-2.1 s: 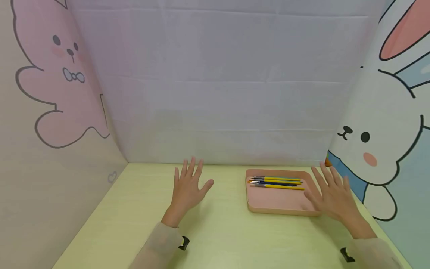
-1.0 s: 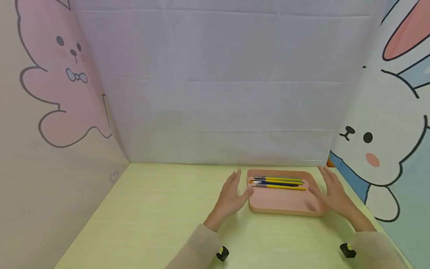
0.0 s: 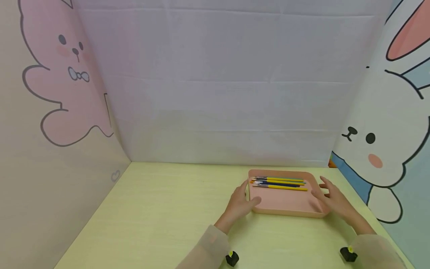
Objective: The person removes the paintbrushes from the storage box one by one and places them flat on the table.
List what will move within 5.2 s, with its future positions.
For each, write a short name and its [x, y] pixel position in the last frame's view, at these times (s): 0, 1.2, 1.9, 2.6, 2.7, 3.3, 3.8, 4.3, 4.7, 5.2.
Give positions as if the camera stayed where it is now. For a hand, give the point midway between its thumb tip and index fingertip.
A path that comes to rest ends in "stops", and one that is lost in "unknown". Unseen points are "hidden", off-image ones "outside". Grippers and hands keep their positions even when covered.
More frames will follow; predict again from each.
pink storage tray: [288, 194] [287, 194] [283, 194] [274, 194] [273, 195] [261, 195] [253, 197] [243, 200] [237, 202] [233, 205]
left hand: [253, 188] [252, 193] [247, 193] [239, 194] [237, 194] [226, 195] [217, 196] [207, 198] [201, 201] [197, 203]
right hand: [316, 183] [318, 190] [313, 190] [305, 193] [302, 193] [291, 195] [283, 196] [273, 199] [268, 201] [265, 203]

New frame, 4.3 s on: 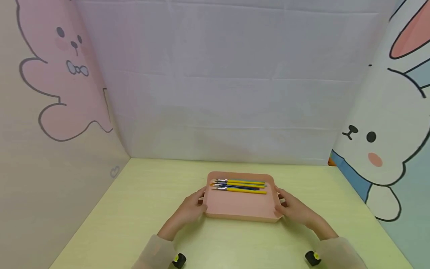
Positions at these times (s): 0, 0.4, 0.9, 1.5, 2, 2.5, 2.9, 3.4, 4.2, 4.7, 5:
pink storage tray: [243, 197] [237, 200] [233, 202] [228, 204] stops
left hand: [206, 195] [201, 198] [197, 200] [192, 202] [191, 202] [190, 204] [190, 204] [193, 204] [194, 208] stops
right hand: [272, 197] [268, 199] [265, 201] [261, 204] [260, 204] [261, 206] [261, 202] [253, 188] [236, 185] [226, 190] [222, 193]

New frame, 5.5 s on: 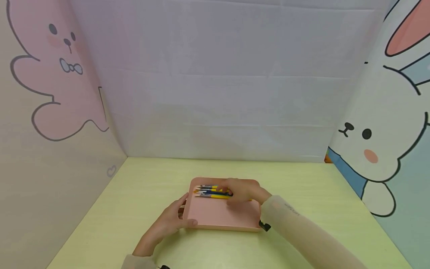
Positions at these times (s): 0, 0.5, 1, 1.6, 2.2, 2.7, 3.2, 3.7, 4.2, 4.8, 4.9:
yellow paintbrush: [223, 197] [224, 198] [224, 203] [224, 203] [232, 192] [259, 184] [282, 184] [291, 190] stops
right hand: [220, 197] [222, 199] [224, 202] [224, 201] [233, 192] [260, 184] [282, 185] [290, 190] stops

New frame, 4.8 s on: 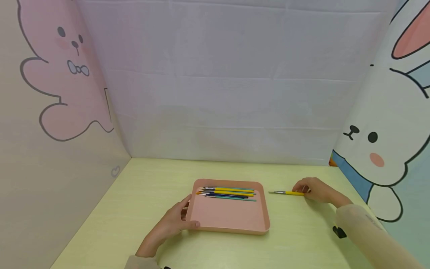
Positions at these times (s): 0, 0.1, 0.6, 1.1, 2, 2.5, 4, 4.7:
right hand: [297, 194] [297, 194] [293, 189] [283, 182] [234, 189] [226, 196] [229, 202] [232, 204]

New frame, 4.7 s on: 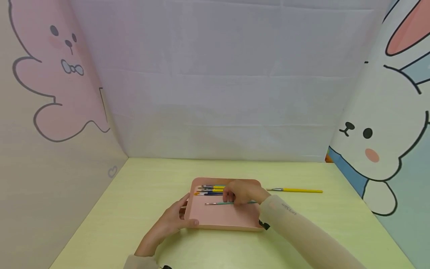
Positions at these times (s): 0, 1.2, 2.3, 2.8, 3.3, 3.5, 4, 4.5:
thin teal paintbrush: [230, 203] [248, 187] [291, 190] [295, 192] [294, 194] [294, 194] [294, 194] [299, 194]
right hand: [230, 201] [250, 187] [290, 192] [294, 193] [294, 195] [293, 195] [293, 194] [290, 192]

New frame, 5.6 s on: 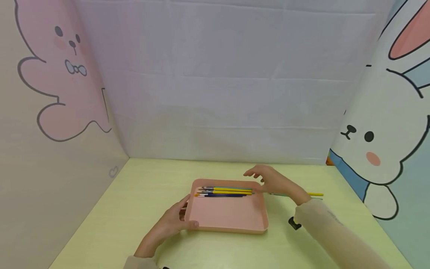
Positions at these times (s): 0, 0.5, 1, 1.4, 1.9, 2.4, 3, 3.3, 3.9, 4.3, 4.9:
right hand: [248, 181] [230, 184] [221, 189] [218, 196] [218, 198] [218, 200] [220, 201] [221, 202] [223, 203] [223, 204] [228, 197]

